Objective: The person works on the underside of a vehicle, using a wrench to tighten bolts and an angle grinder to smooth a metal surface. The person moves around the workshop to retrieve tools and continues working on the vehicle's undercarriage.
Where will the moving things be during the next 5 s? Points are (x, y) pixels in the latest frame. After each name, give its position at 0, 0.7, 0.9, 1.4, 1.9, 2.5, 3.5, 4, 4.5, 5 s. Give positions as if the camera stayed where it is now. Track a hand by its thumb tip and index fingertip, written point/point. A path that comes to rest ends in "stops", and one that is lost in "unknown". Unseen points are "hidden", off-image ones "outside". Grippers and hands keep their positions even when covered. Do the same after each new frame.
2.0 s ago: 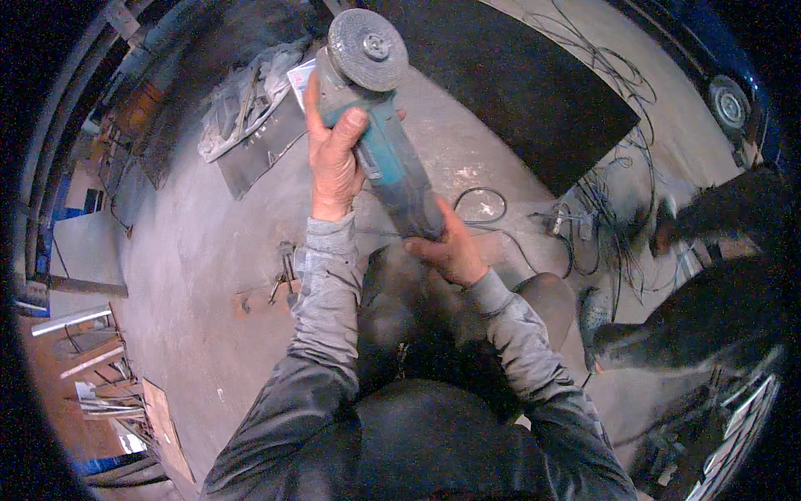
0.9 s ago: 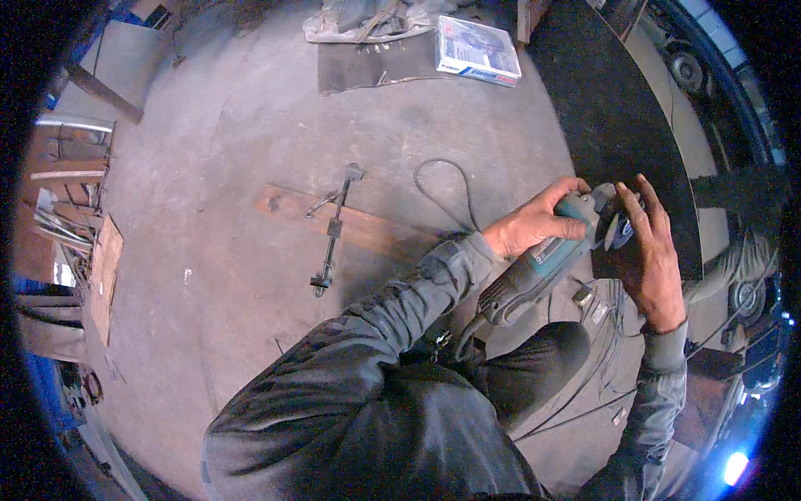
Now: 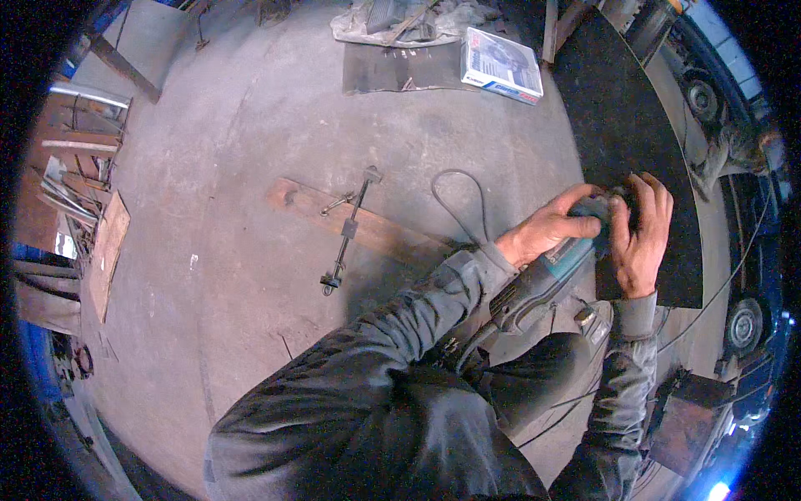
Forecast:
teal angle grinder: (566, 256) (594, 239) (592, 256) (595, 267) (594, 277) (601, 287) (637, 311) (635, 298) stops
metal rod with welded brackets: (349, 229) (349, 229) (349, 229) (349, 229) (349, 229) (349, 229) (349, 229) (349, 229) (352, 256) (336, 234)
left hand: (599, 229)/(605, 196) (612, 208)/(616, 174) (613, 239)/(612, 187) (562, 320)/(560, 272) (554, 308)/(551, 298) (558, 331)/(576, 263) (597, 367)/(599, 303) (477, 284)/(473, 252) (350, 316)/(344, 310) (288, 262)/(289, 268)
right hand: (618, 199)/(633, 174) (615, 255)/(578, 242) (617, 271)/(566, 245) (596, 271)/(580, 257) (607, 292)/(580, 256) (601, 290)/(589, 265) (653, 301)/(626, 278) (655, 292)/(634, 268) (652, 290)/(631, 265) (650, 287)/(625, 270)

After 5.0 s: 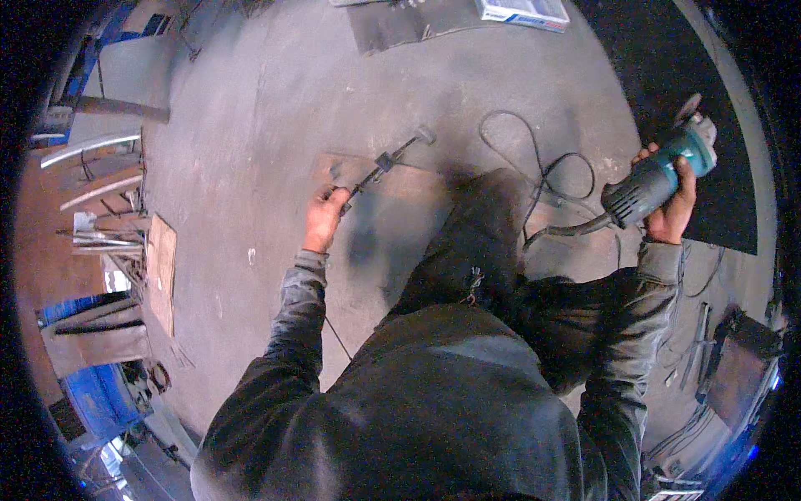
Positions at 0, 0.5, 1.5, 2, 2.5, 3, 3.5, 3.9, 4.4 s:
teal angle grinder: (665, 170) (608, 151) (587, 146) (588, 149) (588, 149) (586, 149) (583, 152) (586, 153) (613, 160)
metal rod with welded brackets: (384, 163) (513, 63) (538, 91) (532, 91) (534, 91) (534, 91) (528, 98) (529, 95) (481, 158)
left hand: (343, 191)/(346, 198) (439, 83)/(437, 82) (488, 109)/(479, 109) (477, 110)/(469, 113) (483, 113)/(478, 114) (478, 121)/(472, 121) (485, 124)/(478, 125) (475, 123)/(470, 123) (459, 185)/(457, 173)
right hand: (681, 159)/(655, 146) (594, 161)/(603, 147) (573, 170)/(595, 145) (573, 170)/(594, 147) (573, 170)/(594, 142) (572, 168)/(594, 140) (570, 174)/(590, 144) (573, 169)/(593, 144) (599, 164)/(611, 150)

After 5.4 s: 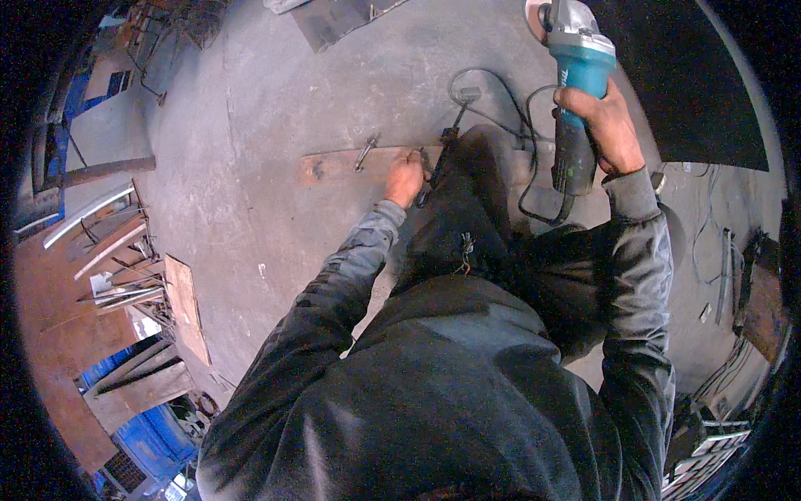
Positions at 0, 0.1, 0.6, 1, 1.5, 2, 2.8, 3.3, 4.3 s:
teal angle grinder: (579, 93) (578, 92) (586, 88) (586, 86) (587, 85) (583, 81) (556, 84) stops
metal rod with welded brackets: (449, 137) (445, 138) (441, 134) (443, 135) (443, 133) (436, 43) (487, 36) stops
left hand: (421, 153)/(419, 158) (418, 156)/(422, 160) (407, 156)/(421, 164) (405, 152)/(420, 158) (414, 143)/(430, 152) (414, 114)/(419, 100) (433, 119)/(436, 84) (431, 119)/(433, 82) (426, 123)/(430, 90)
right hand: (563, 93)/(571, 77) (562, 92)/(571, 75) (568, 89)/(576, 74) (571, 87)/(579, 74) (572, 85)/(580, 73) (567, 90)/(577, 70) (541, 103)/(558, 74) (537, 107)/(559, 73) (543, 104)/(567, 72)

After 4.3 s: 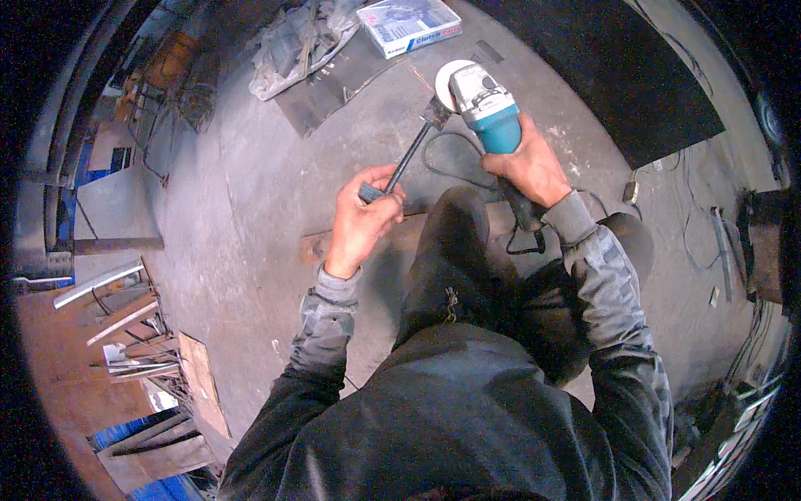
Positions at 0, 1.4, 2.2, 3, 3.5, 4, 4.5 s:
teal angle grinder: (498, 137) (496, 142) (491, 148) (491, 146) (522, 126) (492, 140) (508, 131)
metal rod with welded brackets: (433, 115) (429, 121) (422, 120) (421, 120) (356, 66) (417, 98) (417, 102)
left hand: (394, 201)/(394, 171) (389, 197)/(393, 170) (389, 184)/(393, 161) (382, 199)/(384, 170) (352, 182)/(369, 147) (397, 203)/(399, 171) (385, 207)/(391, 175)
right hand: (490, 161)/(509, 124) (490, 166)/(506, 129) (486, 174)/(502, 130) (486, 170)/(502, 133) (507, 141)/(512, 117) (484, 157)/(483, 131) (495, 145)/(497, 126)

